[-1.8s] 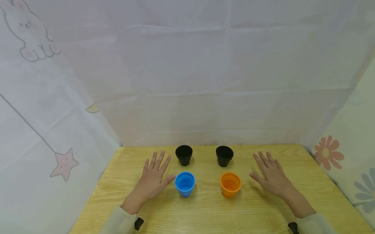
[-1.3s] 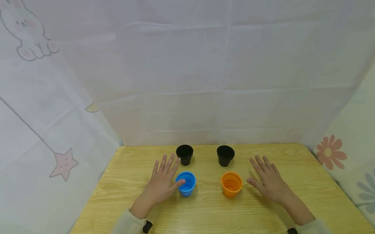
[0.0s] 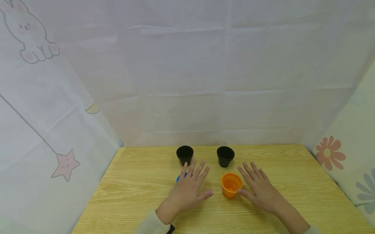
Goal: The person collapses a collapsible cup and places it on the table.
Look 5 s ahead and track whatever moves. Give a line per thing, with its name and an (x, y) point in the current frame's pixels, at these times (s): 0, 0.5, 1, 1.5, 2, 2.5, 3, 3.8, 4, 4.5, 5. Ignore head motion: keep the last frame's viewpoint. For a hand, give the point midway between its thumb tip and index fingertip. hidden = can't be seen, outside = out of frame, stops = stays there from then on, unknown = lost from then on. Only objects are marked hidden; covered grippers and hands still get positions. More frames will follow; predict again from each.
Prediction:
orange collapsible cup: (231, 185) (231, 185) (231, 185) (231, 185) (231, 185) (231, 186) (232, 188) (230, 193) stops
left hand: (207, 179) (218, 183) unknown
right hand: (233, 179) (232, 181) (229, 184) (228, 185) (230, 186) (231, 182) (230, 179) (227, 183) stops

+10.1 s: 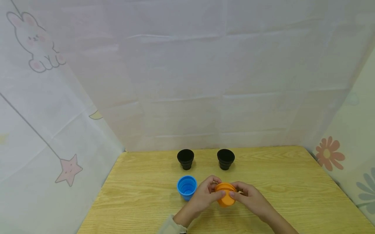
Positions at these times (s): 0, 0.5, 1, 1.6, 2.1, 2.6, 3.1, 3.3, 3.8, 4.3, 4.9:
orange collapsible cup: (226, 194) (226, 195) (225, 191) (226, 191) (225, 187) (226, 189) (226, 185) (226, 186) (228, 188) (226, 185) (225, 189)
right hand: (223, 191) (224, 189) (224, 185) (224, 185) (227, 182) (226, 182) (226, 182) (226, 182) (227, 183) (228, 182) (225, 186)

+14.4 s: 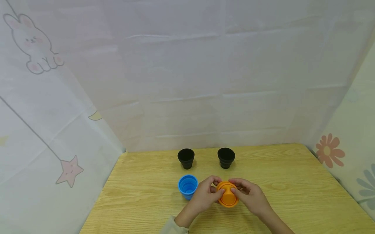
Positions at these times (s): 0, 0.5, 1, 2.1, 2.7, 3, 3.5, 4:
right hand: (225, 185) (225, 184) (228, 182) (226, 185) (226, 185) (226, 186) (229, 181) (232, 181)

